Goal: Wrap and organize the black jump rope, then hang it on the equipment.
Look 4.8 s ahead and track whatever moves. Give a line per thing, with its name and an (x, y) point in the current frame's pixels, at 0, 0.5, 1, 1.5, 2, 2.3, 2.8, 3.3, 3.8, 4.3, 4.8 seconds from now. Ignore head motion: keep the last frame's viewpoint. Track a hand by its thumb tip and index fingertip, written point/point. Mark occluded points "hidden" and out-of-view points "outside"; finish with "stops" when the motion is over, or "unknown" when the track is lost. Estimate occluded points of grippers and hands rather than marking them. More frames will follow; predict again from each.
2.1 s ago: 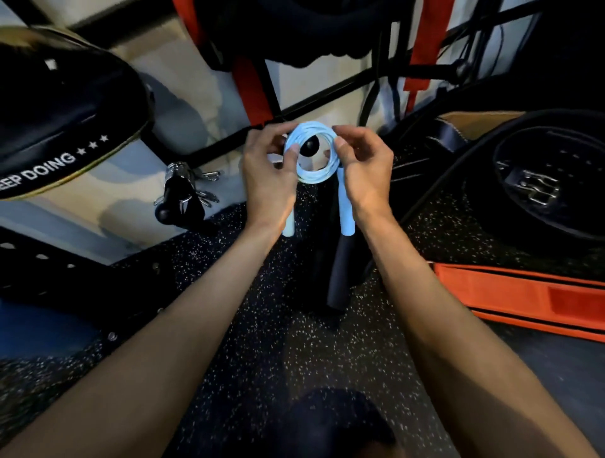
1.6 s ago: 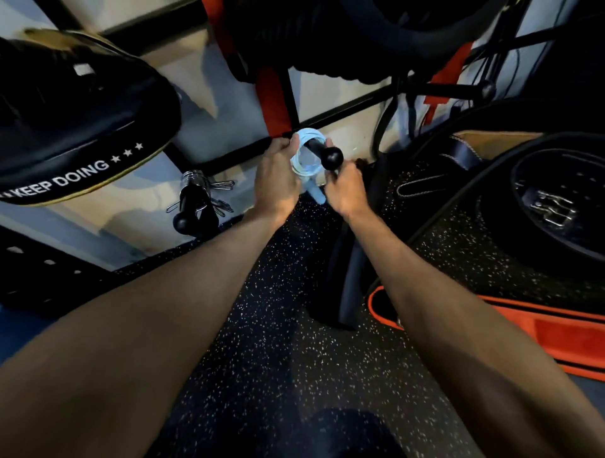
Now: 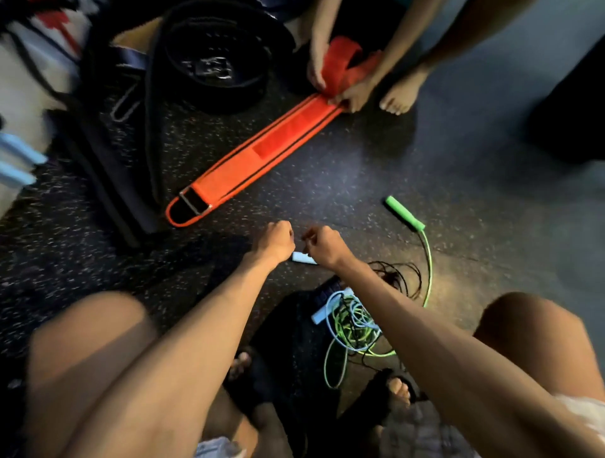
light blue jump rope: (342, 308) (355, 305) (390, 317) (461, 369) (478, 387) (490, 400) (461, 373) (455, 357) (475, 374) (511, 393) (471, 352)
left hand: (289, 236)/(291, 237) (337, 271)/(343, 256) (369, 253)/(371, 249) (441, 243)/(435, 255) (458, 278)/(448, 299) (477, 279)/(465, 308) (451, 219)/(469, 232) (391, 178)/(409, 183) (399, 213)/(404, 222) (464, 254)/(484, 292) (413, 188)/(442, 204)
right hand: (314, 243)/(303, 244) (367, 275)/(360, 271) (388, 274)/(382, 269) (453, 258)/(448, 268) (501, 262)/(494, 276) (512, 256)/(504, 267) (415, 302)/(419, 302) (417, 300)/(416, 309) (470, 286)/(454, 297) (521, 251)/(498, 257) (416, 298)/(425, 305)

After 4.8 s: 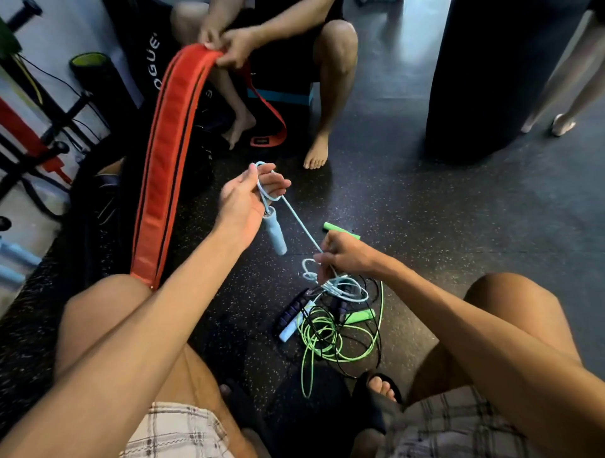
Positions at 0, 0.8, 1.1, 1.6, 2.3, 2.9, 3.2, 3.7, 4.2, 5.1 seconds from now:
light blue jump rope: (304, 241) (310, 242) (311, 243) (302, 236) (299, 239) (292, 241) (280, 222) (249, 250) (296, 247) (274, 238)
left hand: (256, 168)/(275, 171) (309, 206)/(309, 237) (309, 203)/(293, 225) (294, 200)/(284, 216) (294, 203)/(278, 218) (234, 214)/(233, 219) (189, 228)/(191, 228) (241, 212)/(237, 224) (294, 209)/(283, 227) (268, 195)/(277, 204)
right hand: (314, 256)/(323, 259) (318, 213)/(322, 222) (318, 228)/(325, 228) (328, 226)/(325, 217) (305, 237)/(311, 241) (350, 241)/(352, 243) (402, 261)/(403, 260) (371, 249)/(374, 248) (315, 232)/(312, 233) (302, 242)/(302, 247)

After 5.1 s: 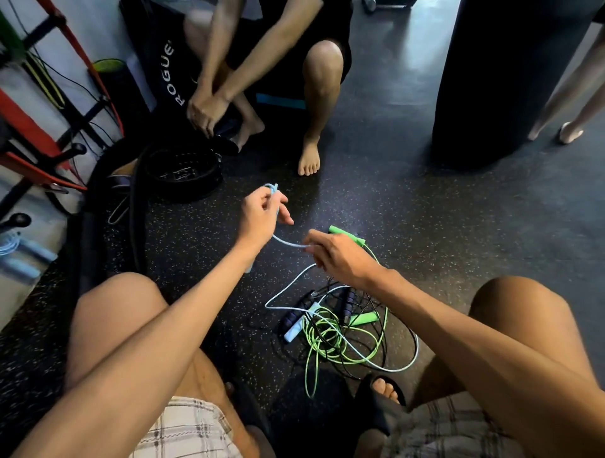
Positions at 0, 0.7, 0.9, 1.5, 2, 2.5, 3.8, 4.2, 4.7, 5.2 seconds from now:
light blue jump rope: (282, 238) (299, 229) (283, 217) (297, 238) (302, 221) (266, 222) (273, 213) (295, 228) (308, 228) (269, 215)
left hand: (277, 196)/(285, 206) (286, 188)/(285, 208) (255, 176)/(267, 186) (304, 214)/(309, 232) (283, 186)/(291, 202) (261, 184)/(275, 196) (257, 181)/(274, 186) (301, 207)/(306, 224) (309, 199)/(307, 223) (255, 184)/(270, 189)
right hand: (309, 242)/(309, 248) (327, 229)/(331, 239) (320, 245)/(323, 255) (316, 222)/(317, 223) (329, 231)/(332, 234) (309, 251)/(312, 256) (316, 256)/(321, 259) (318, 225)/(318, 232) (327, 211)/(335, 216) (313, 257)/(320, 259)

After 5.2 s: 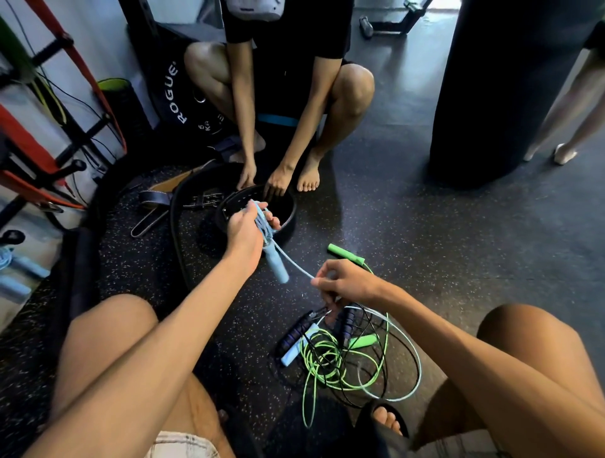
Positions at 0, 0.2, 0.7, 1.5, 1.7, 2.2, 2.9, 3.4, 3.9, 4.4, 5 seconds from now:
light blue jump rope: (268, 236) (267, 233) (308, 261) (261, 234) (283, 236) (310, 261) (262, 232) (298, 251) (316, 253) (274, 229) (299, 238)
left hand: (254, 204)/(269, 210) (266, 209)/(278, 218) (317, 235)/(318, 264) (260, 208)/(271, 213) (287, 226)/(293, 233) (311, 235)/(317, 262) (247, 209)/(262, 209) (307, 238)/(313, 253) (314, 222)/(321, 248) (259, 200)/(277, 206) (311, 235)/(301, 247)
right hand: (312, 280)/(319, 282) (309, 266)/(315, 272) (328, 232)/(337, 237) (310, 278)/(315, 280) (312, 257)/(314, 264) (356, 223)/(354, 231) (330, 269)/(335, 275) (326, 237)/(324, 246) (335, 228)/(340, 243) (322, 267)/(327, 269) (313, 254)/(321, 274)

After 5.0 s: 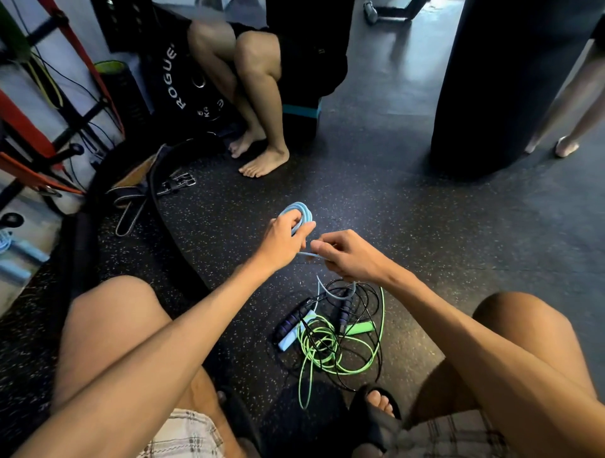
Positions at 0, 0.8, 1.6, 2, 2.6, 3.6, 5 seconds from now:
light blue jump rope: (298, 224) (307, 249) (293, 219) (286, 219) (300, 225) (277, 219) (184, 241)
left hand: (310, 222)/(300, 233) (314, 225)/(318, 254) (281, 193)/(297, 199) (272, 189)/(283, 195) (309, 222)/(297, 234) (264, 186)/(279, 194) (166, 199)/(163, 221)
right hand: (312, 240)/(319, 260) (337, 220)/(341, 230) (322, 274)/(332, 279) (329, 279)/(336, 282) (310, 237)/(311, 252) (314, 283)/(323, 283) (177, 217)/(176, 222)

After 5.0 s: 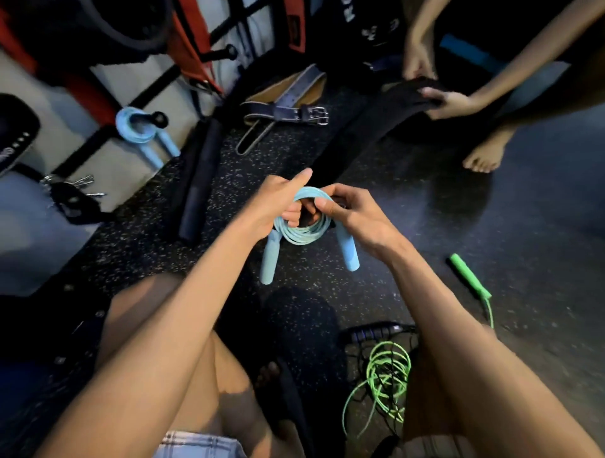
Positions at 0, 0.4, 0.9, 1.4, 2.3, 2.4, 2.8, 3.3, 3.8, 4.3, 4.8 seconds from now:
light blue jump rope: (305, 218) (254, 204) (209, 199) (191, 165) (143, 130) (144, 129) (149, 135) (149, 135) (149, 135) hidden hidden
black jump rope: (378, 334) (378, 334) (378, 334) (378, 334) (378, 334) (378, 334) (378, 334) (378, 334) (378, 334) (420, 343) (419, 329)
left hand: (309, 171)/(297, 199) (238, 172)/(241, 181) (184, 188)/(186, 180) (168, 150)/(168, 144) (133, 147)/(121, 115) (133, 147)/(121, 115) (157, 183)/(154, 175) (230, 216)/(231, 221) (338, 274)/(334, 273) (369, 340)/(371, 322) (380, 315)/(402, 302)
right hand: (314, 201)/(309, 204) (256, 182)/(256, 184) (206, 177)/(209, 176) (195, 141)/(194, 137) (169, 141)/(157, 113) (169, 141)/(159, 110) (210, 178)/(201, 178) (274, 211)/(270, 216) (365, 293)/(365, 296) (404, 365)/(401, 363) (465, 357)/(475, 336)

